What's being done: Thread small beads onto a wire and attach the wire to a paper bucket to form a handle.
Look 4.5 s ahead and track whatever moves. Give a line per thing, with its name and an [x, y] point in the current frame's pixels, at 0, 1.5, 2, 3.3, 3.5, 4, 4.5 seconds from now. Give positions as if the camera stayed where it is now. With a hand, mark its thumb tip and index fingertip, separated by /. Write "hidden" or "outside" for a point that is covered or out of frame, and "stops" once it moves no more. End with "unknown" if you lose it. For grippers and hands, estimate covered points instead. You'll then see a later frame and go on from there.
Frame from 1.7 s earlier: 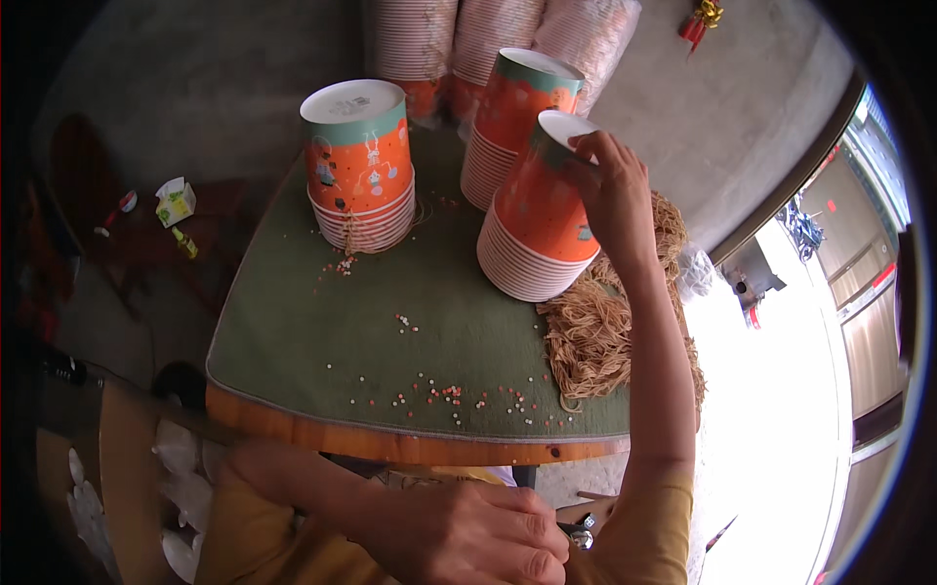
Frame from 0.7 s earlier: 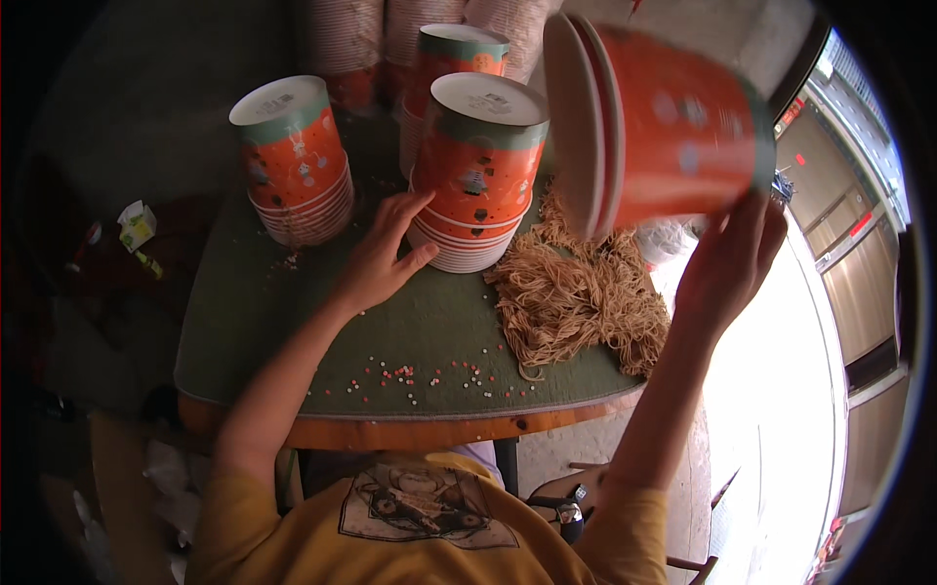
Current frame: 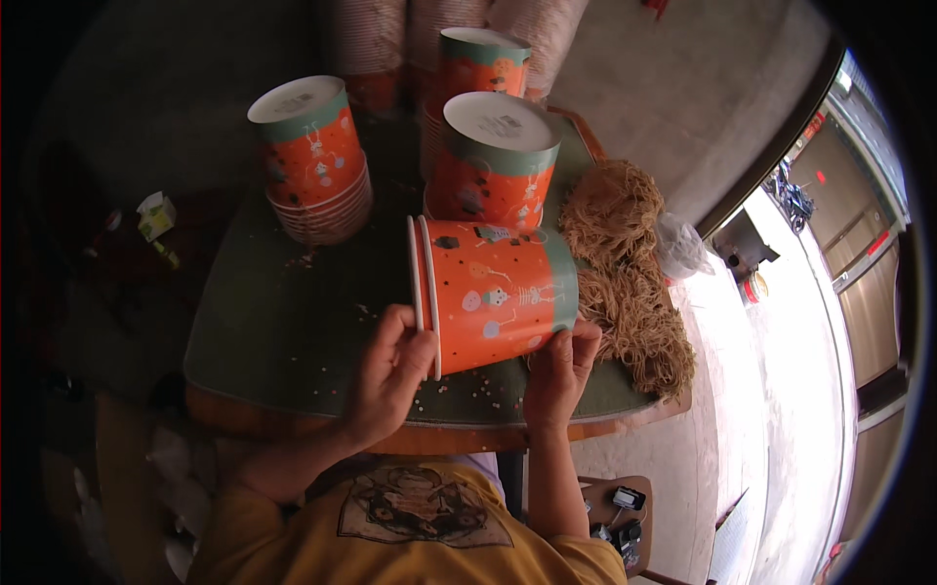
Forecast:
orange paper bucket with teal base: [501, 292] [602, 210] stops
orange paper bucket with teal base: [417, 292] [357, 266] [358, 263] [352, 267] [352, 267] [352, 267] [339, 276]
strand of tan twine: hidden hidden hidden [503, 343] [491, 348] [451, 368] [478, 357]
left hand: [430, 338]/[435, 335] [278, 274]/[295, 270] [279, 320]/[306, 310] [376, 381]/[392, 386] [381, 390]/[390, 395] [325, 401]/[318, 404] [345, 343]/[346, 331]
right hand: [565, 333]/[567, 331] [647, 275]/[647, 264] [573, 318]/[571, 305] [432, 389]/[429, 376] [419, 393]/[415, 379] [359, 414]/[347, 404] [386, 360]/[394, 365]

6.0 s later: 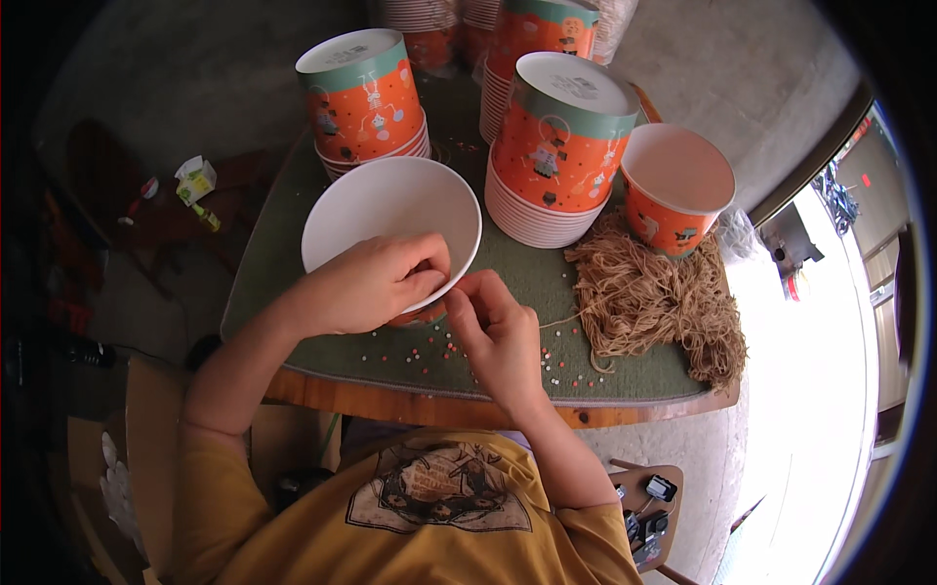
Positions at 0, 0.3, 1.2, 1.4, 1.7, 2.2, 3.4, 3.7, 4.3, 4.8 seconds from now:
strand of tan twine: [553, 323] [458, 270] [509, 321] [504, 303] [497, 277] [490, 242] [479, 266] [467, 269] stops
left hand: [435, 282]/[429, 284] [430, 255]/[425, 250] [449, 260]/[454, 265] [453, 263]/[463, 268] [465, 269]/[470, 283] [464, 270]/[464, 285] [453, 279]/[468, 250] [442, 272]/[463, 243] [440, 292]/[442, 282] [437, 291]/[451, 270]
right hand: [453, 295]/[461, 296] [466, 279]/[473, 260] [414, 352]/[413, 340] [426, 287]/[431, 291] [484, 219]/[490, 225] [477, 283]/[487, 273] [472, 277]/[484, 253] [462, 282]/[477, 275] [459, 293]/[469, 290] [465, 285]/[465, 287]

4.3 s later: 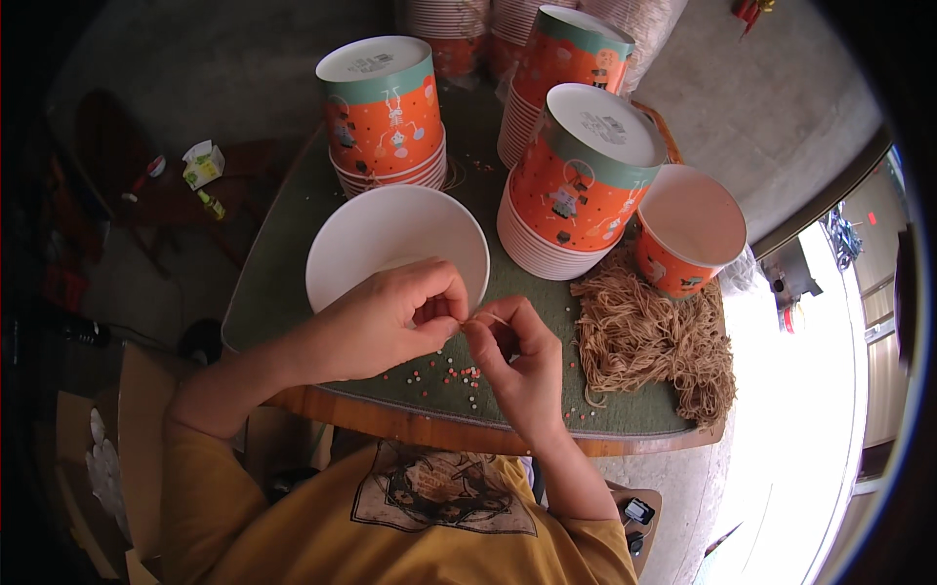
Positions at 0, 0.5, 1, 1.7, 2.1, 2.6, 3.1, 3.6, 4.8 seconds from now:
left hand: [451, 327]/[453, 317] [448, 325]/[464, 307] [446, 324]/[450, 314] [440, 323]/[454, 304] [440, 328]/[442, 316] [444, 324]/[444, 310] [457, 320]/[467, 297] [460, 321]/[472, 283] [454, 322]/[464, 299]
right hand: [468, 327]/[478, 324] [476, 323]/[475, 322] [463, 331]/[468, 330] [467, 329]/[471, 325] [457, 337]/[466, 332] [458, 337]/[471, 331] [487, 310]/[476, 321] [476, 333]/[495, 316] [475, 325]/[482, 321]

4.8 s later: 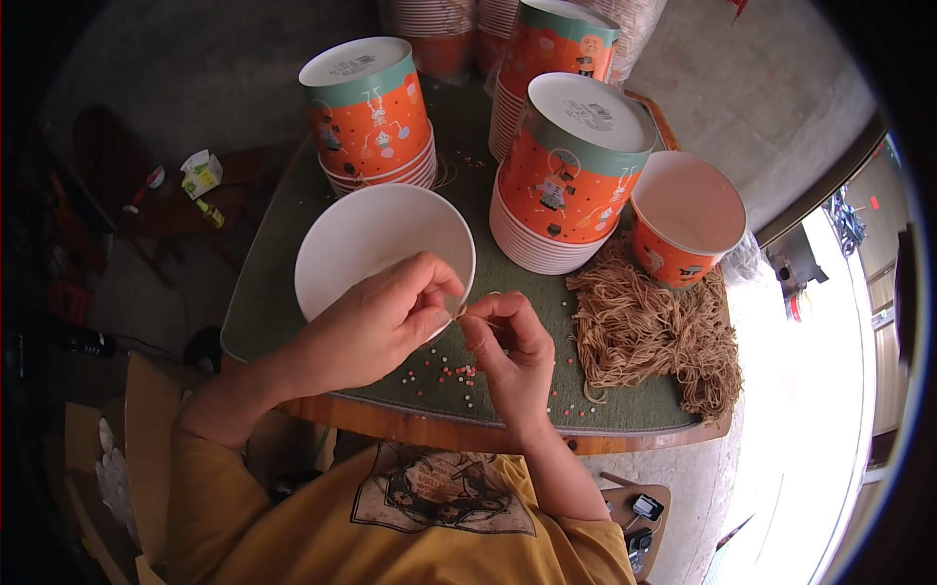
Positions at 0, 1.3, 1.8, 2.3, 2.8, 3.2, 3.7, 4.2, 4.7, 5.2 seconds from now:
orange paper bucket with teal base: [385, 262] [385, 262] [385, 262] [385, 262] [385, 262] [385, 262] [385, 262] [396, 230] [381, 229] [409, 252]
strand of tan twine: [461, 312] [465, 317] [462, 319] [464, 322] [466, 331] [460, 343] [469, 363] [429, 399] [428, 387] [488, 294]
left hand: [442, 320]/[451, 297] [438, 311]/[441, 309] [440, 315]/[443, 313] [440, 312]/[436, 311] [439, 314]/[441, 311] [436, 323]/[445, 322] [432, 383]/[432, 370] [378, 308]/[390, 316] [376, 319]/[384, 312] [353, 245]/[335, 255]
right hand: [465, 323]/[471, 318] [475, 330]/[485, 322] [457, 330]/[472, 315] [473, 334]/[487, 327] [476, 346]/[483, 339] [471, 358]/[469, 362] [442, 401]/[432, 400] [396, 418]/[394, 409] [372, 408]/[371, 396] [581, 346]/[544, 366]

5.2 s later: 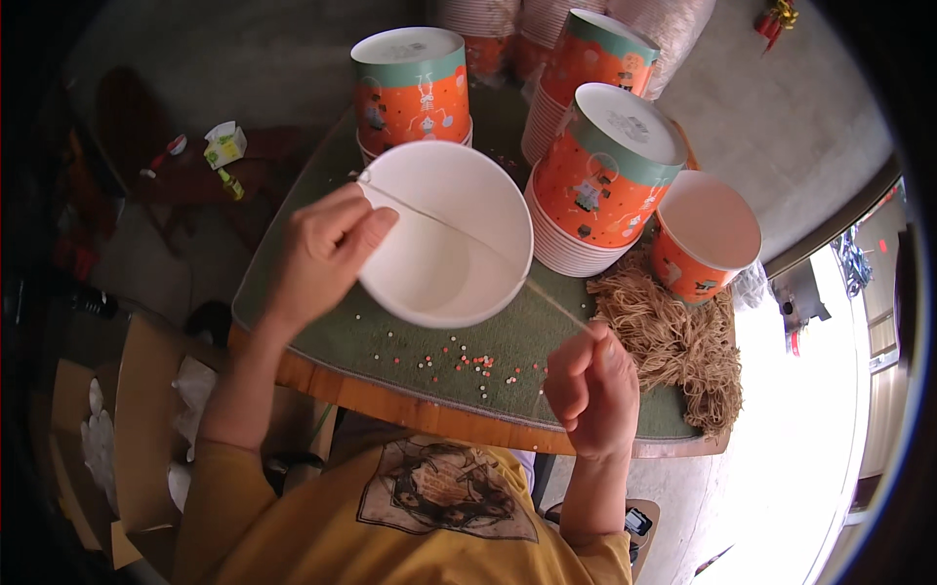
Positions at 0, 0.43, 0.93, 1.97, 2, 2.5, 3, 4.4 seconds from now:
orange paper bucket with teal base: [444, 235] [431, 270] [431, 270] [431, 270] [431, 270] [431, 270] [431, 270] [414, 243]
strand of tan twine: [524, 281] [521, 275] [525, 312] [538, 305] [537, 305] [545, 293] [516, 302] [495, 248]
left hand: [392, 220]/[370, 229] [387, 339]/[383, 318] [488, 426]/[484, 415] [497, 401]/[503, 388] [501, 393]/[505, 378] [477, 404]/[475, 412] [454, 409]/[452, 408] [433, 311]/[441, 290]
right hand: [609, 339]/[572, 356] [562, 292]/[559, 306] [561, 331]/[538, 357] [566, 328]/[547, 345] [563, 329]/[544, 346] [571, 327]/[559, 325] [478, 412]/[481, 396] [462, 340]/[472, 335]

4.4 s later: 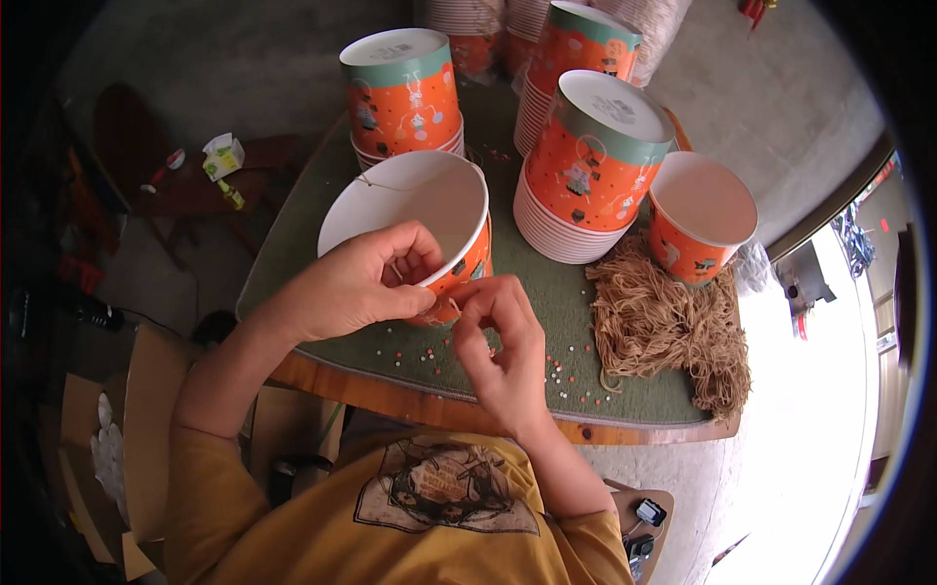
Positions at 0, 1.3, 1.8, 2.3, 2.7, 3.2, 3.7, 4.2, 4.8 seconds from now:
orange paper bucket with teal base: [410, 234] [420, 239] [431, 235] stops
strand of tan twine: [489, 234] [496, 189] [516, 211] [515, 213] [518, 218] [513, 214] [517, 218] [511, 257] [513, 264]
left hand: [431, 298]/[438, 278] [458, 290]/[457, 288] [472, 273]/[490, 246] [481, 283]/[495, 259] [456, 246]/[462, 223] [463, 273]/[454, 269] [477, 266]/[474, 267] [500, 271]/[498, 272] [505, 284]/[496, 294]
right hand: [461, 327]/[471, 321] [474, 309]/[486, 311] [487, 281]/[487, 284] [497, 276]/[493, 271] [475, 290]/[482, 300] [475, 286]/[479, 292] [475, 285]/[478, 287] [530, 274]/[524, 258] [545, 274]/[540, 264]

